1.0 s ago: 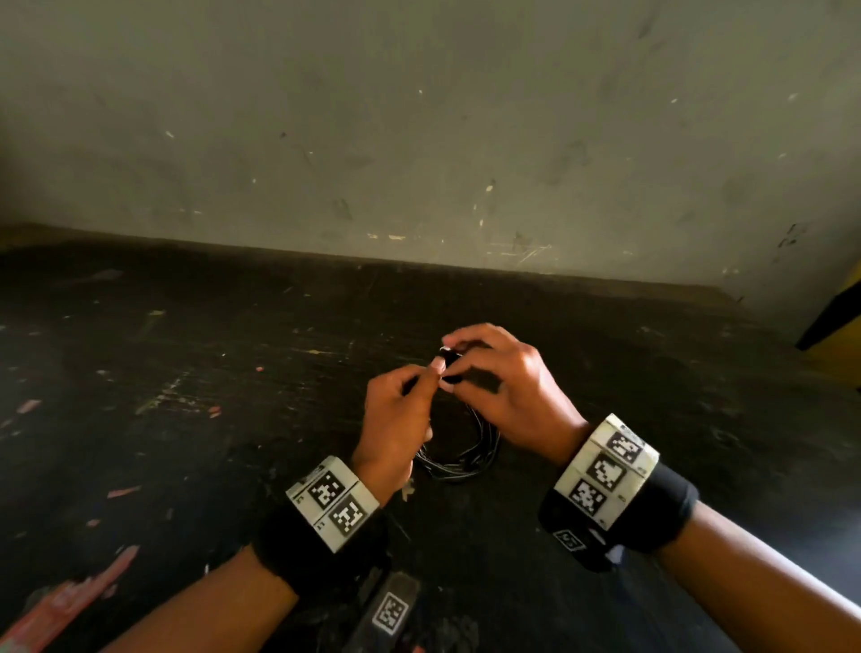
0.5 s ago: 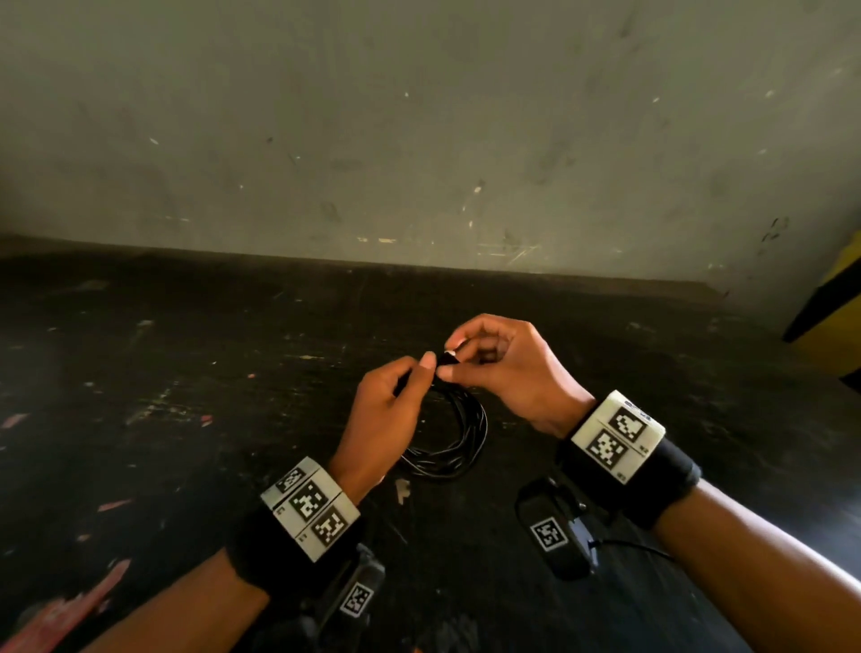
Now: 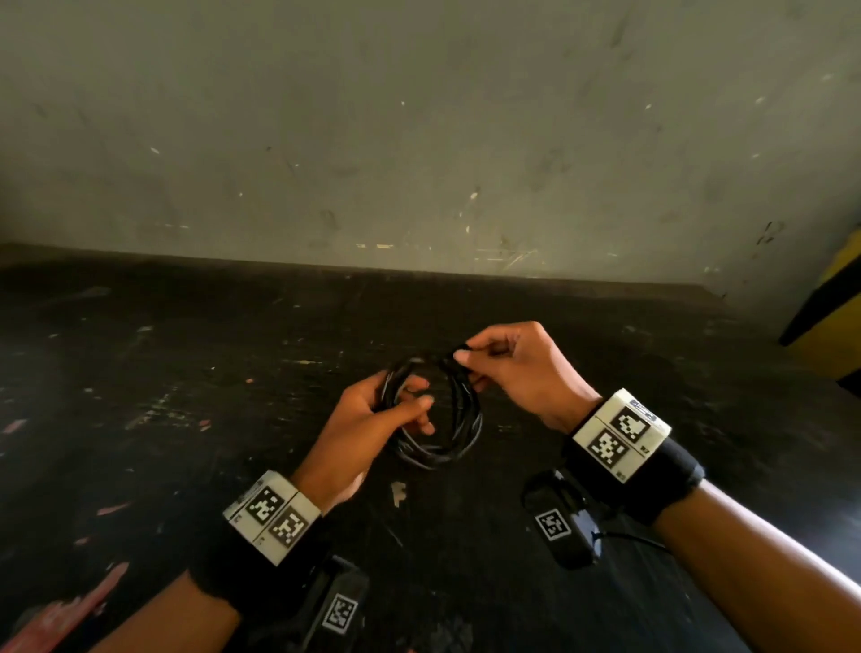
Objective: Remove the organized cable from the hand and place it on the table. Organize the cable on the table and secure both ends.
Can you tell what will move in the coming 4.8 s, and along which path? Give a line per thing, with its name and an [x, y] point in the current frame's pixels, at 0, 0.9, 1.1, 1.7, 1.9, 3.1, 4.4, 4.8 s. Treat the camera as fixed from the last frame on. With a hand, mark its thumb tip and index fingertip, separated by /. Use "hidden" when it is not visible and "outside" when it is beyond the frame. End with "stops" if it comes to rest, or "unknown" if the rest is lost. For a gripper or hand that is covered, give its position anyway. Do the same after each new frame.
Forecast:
coiled black cable: [430, 411] [377, 435] [318, 487] [193, 576] [175, 575] [309, 555] [409, 500] [410, 495]
left hand: [424, 397]/[430, 385] [352, 413]/[366, 411] [285, 455]/[293, 462] [138, 511]/[167, 540] [126, 513]/[145, 517] [326, 483]/[314, 513] [392, 410]/[389, 421] [401, 415]/[407, 434]
right hand: [458, 356]/[455, 356] [401, 404]/[399, 416] [330, 465]/[337, 451] [201, 527]/[235, 534] [171, 530]/[213, 556] [348, 469]/[346, 479] [415, 462]/[408, 466] [418, 458]/[411, 460]

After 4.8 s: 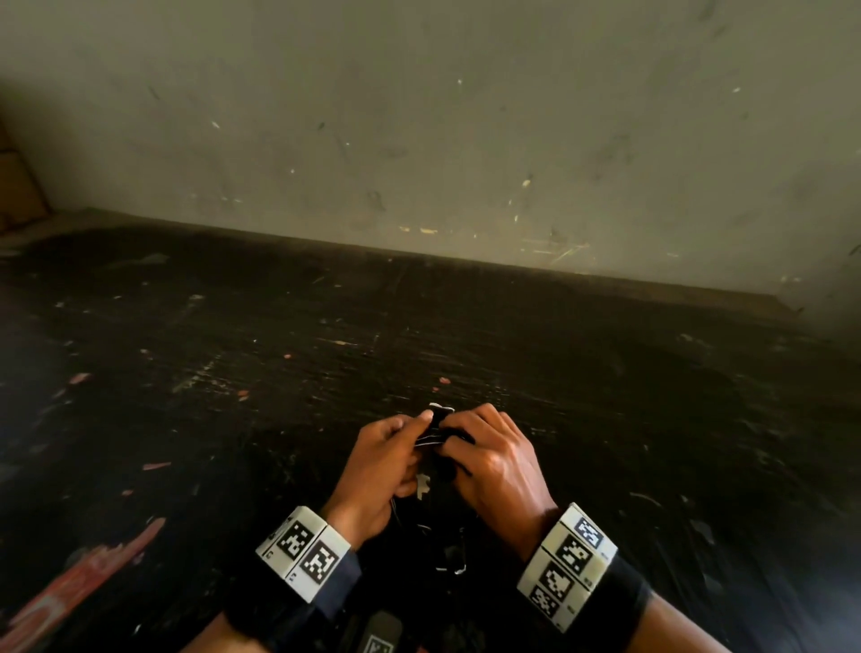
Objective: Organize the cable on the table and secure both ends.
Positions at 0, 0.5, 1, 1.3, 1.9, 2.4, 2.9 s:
coiled black cable: [433, 495] [438, 494] [454, 500] [459, 490] [472, 513] [476, 521] [475, 526]
left hand: [431, 411]/[436, 433] [435, 409]/[440, 432] [442, 421]/[445, 446] [441, 412]/[443, 444] [468, 445]/[467, 476] [459, 498]/[460, 481] [427, 519]/[431, 505]
right hand: [445, 459]/[437, 459] [455, 459]/[441, 454] [444, 452]/[437, 441] [448, 430]/[445, 427] [472, 455]/[465, 422] [518, 499]/[510, 488] [516, 527]/[518, 523]

